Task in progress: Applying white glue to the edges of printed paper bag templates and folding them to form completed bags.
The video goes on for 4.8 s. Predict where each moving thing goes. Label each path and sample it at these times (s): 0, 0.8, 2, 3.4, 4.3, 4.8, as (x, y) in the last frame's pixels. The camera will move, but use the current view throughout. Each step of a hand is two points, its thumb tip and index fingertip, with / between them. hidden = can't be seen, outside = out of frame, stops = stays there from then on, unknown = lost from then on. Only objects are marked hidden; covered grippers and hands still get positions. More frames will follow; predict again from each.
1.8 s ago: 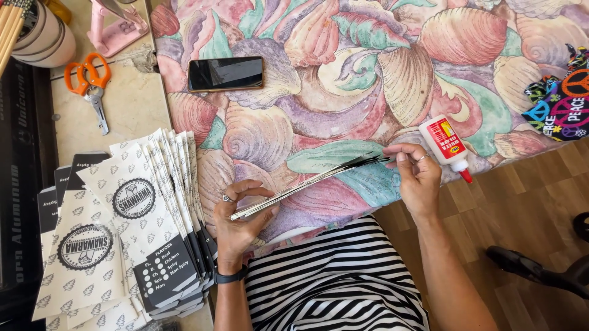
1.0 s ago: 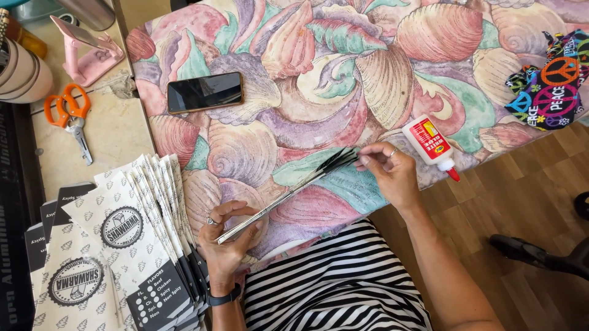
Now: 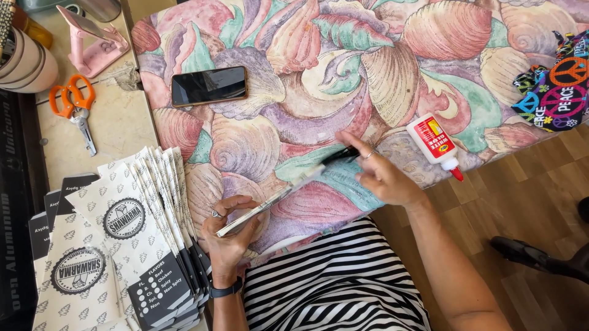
bundle of folded paper bags: (287, 190) (291, 211) (332, 215) (254, 89) (246, 92) (246, 92)
black smartphone: (210, 85) (210, 85) (210, 85) (234, 96) (227, 100) (227, 100)
left hand: (261, 214)/(250, 202) (253, 218)/(173, 197) (318, 225)/(310, 212) (234, 117)/(241, 66) (252, 160)/(258, 161) (258, 183)/(258, 187)
right hand: (355, 179)/(345, 132) (363, 194)/(377, 163) (379, 193)/(386, 182) (295, 65)/(301, 63) (236, 218)/(232, 207) (179, 310)/(145, 287)

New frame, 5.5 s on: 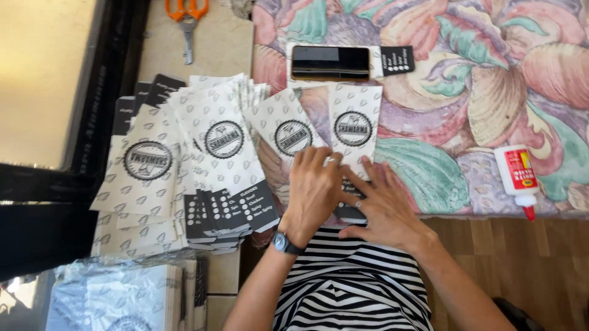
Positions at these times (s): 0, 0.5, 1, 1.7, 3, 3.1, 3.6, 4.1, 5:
bundle of folded paper bags: (350, 62) (350, 62) (350, 62) (350, 62) (349, 63) (349, 62) (344, 62) (336, 66) (342, 62)
shawarma paper bag template: (353, 147) (373, 147) (391, 145) (392, 143) (390, 149) stops
shawarma paper bag template: (299, 154) (328, 145) (327, 151) stops
left hand: (346, 172)/(338, 158) (326, 183)/(330, 161) (396, 220)/(398, 204) (403, 212)/(398, 205) (339, 87)/(359, 36) (338, 80)/(357, 34) (345, 88)/(353, 37) (345, 86)/(349, 42) (345, 82)/(343, 43)
right hand: (336, 240)/(332, 198) (390, 208)/(385, 192) (399, 222)/(407, 199) (410, 210)/(408, 208) (396, 83)/(388, 43) (397, 82)/(387, 46) (391, 82)/(384, 43) (384, 61)/(386, 51) (390, 55)/(388, 45)

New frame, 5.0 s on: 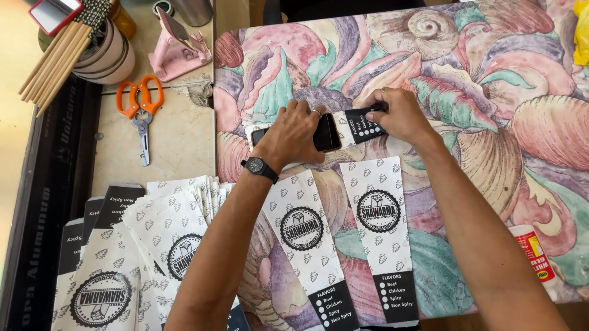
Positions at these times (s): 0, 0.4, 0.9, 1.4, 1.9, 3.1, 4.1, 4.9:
bundle of folded paper bags: (319, 131) (307, 119) (307, 127) stops
black smartphone: (296, 136) (286, 121) (285, 127) stops
shawarma paper bag template: (382, 236) (382, 236) (382, 236) (377, 228) (380, 232) (450, 224) (479, 234) (478, 225)
shawarma paper bag template: (310, 251) (310, 251) (310, 251) (310, 251) (310, 251) (353, 240) (397, 239) (428, 222)
left hand: (324, 160)/(317, 117) (317, 145)/(305, 106) (374, 248)/(370, 233) outside/(396, 310) outside/(402, 326) (354, 310)/(380, 288) (409, 326)/(408, 320) (433, 304)/(442, 283)
right hand: (369, 121)/(366, 112) (356, 108)/(353, 99) (397, 239)/(401, 229) (407, 329)/(406, 307) outside/(415, 325) (466, 304)/(461, 291) (417, 324)/(419, 320) (480, 305)/(479, 290)

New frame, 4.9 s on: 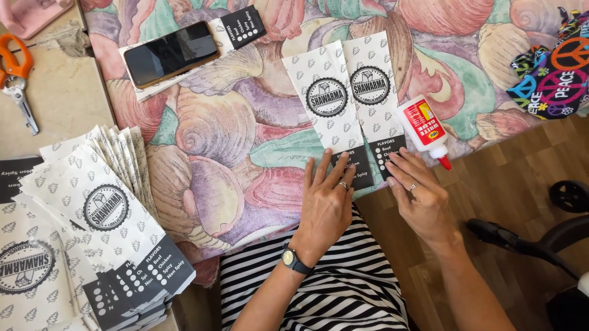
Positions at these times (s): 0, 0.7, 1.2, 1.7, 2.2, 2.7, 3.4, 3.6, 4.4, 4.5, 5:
shawarma paper bag template: hidden (127, 219) (272, 144) (292, 133) (297, 134) (295, 136) (303, 131) stops
shawarma paper bag template: hidden hidden (211, 169) (224, 163) (226, 164) (226, 164) (226, 164) (228, 164) (264, 148) stops
left hand: (349, 190)/(354, 169) (173, 225)/(128, 218) (310, 162)/(282, 140) (263, 208)/(263, 174) (326, 215)/(322, 205) (315, 205)/(317, 201) (317, 210)/(330, 187) (290, 214)/(307, 188) (300, 232)/(292, 220) (299, 228)/(292, 217) (293, 225)/(289, 219)
right hand: (387, 177)/(383, 163) (351, 186)/(346, 172) (324, 204)/(318, 193) (314, 215)/(305, 198) (331, 212)/(329, 201) (329, 201)/(329, 199) (354, 194)/(350, 179) (358, 197)/(359, 178) (309, 229)/(305, 214) (302, 232)/(298, 216) (300, 222)/(300, 215)

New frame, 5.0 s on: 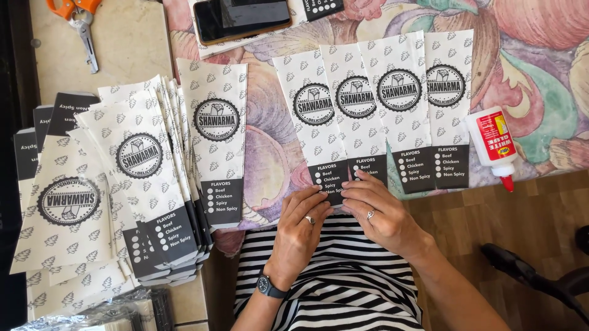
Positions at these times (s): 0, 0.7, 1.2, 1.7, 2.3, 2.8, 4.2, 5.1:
shawarma paper bag template: (218, 143) (218, 143) (275, 139) (265, 135) (272, 138) (241, 143) (274, 135) (277, 132)
shawarma paper bag template: (148, 177) (148, 177) (148, 177) (148, 177) (246, 136) (186, 148) (233, 148) (232, 141)
left hand: (332, 211)/(330, 204) (309, 198)/(318, 196) (309, 191)/(305, 165) (277, 175)/(246, 158) (244, 175)/(243, 176) (190, 188)/(167, 178) (283, 218)/(274, 203) (275, 212)/(273, 205)
right hand: (340, 209)/(342, 202) (342, 196)/(340, 194) (344, 200)/(326, 191) (348, 200)/(326, 192) (301, 181)/(291, 167) (279, 182)/(268, 172) (291, 221)/(288, 203) (302, 205)/(296, 203)

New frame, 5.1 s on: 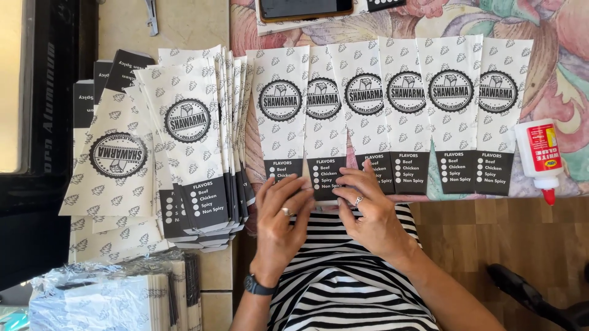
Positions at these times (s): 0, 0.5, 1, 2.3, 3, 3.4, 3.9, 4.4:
white glue bottle with red cap: (540, 153) (540, 153) (540, 153) outside (549, 201) (577, 205) (547, 201) (549, 198)
left hand: (313, 199)/(312, 192) (284, 210)/(287, 197) (281, 200)/(283, 192) (482, 185)/(486, 175) (470, 196)/(485, 170) (482, 190)/(486, 170) (464, 171)/(484, 171) (462, 166)/(486, 171)
right hand: (339, 196)/(334, 194) (296, 210)/(297, 200) (301, 198)/(300, 197) (556, 207)/outside (514, 206)/(549, 198) (544, 207)/(582, 201) (516, 205)/(552, 196) (519, 201)/(552, 193)

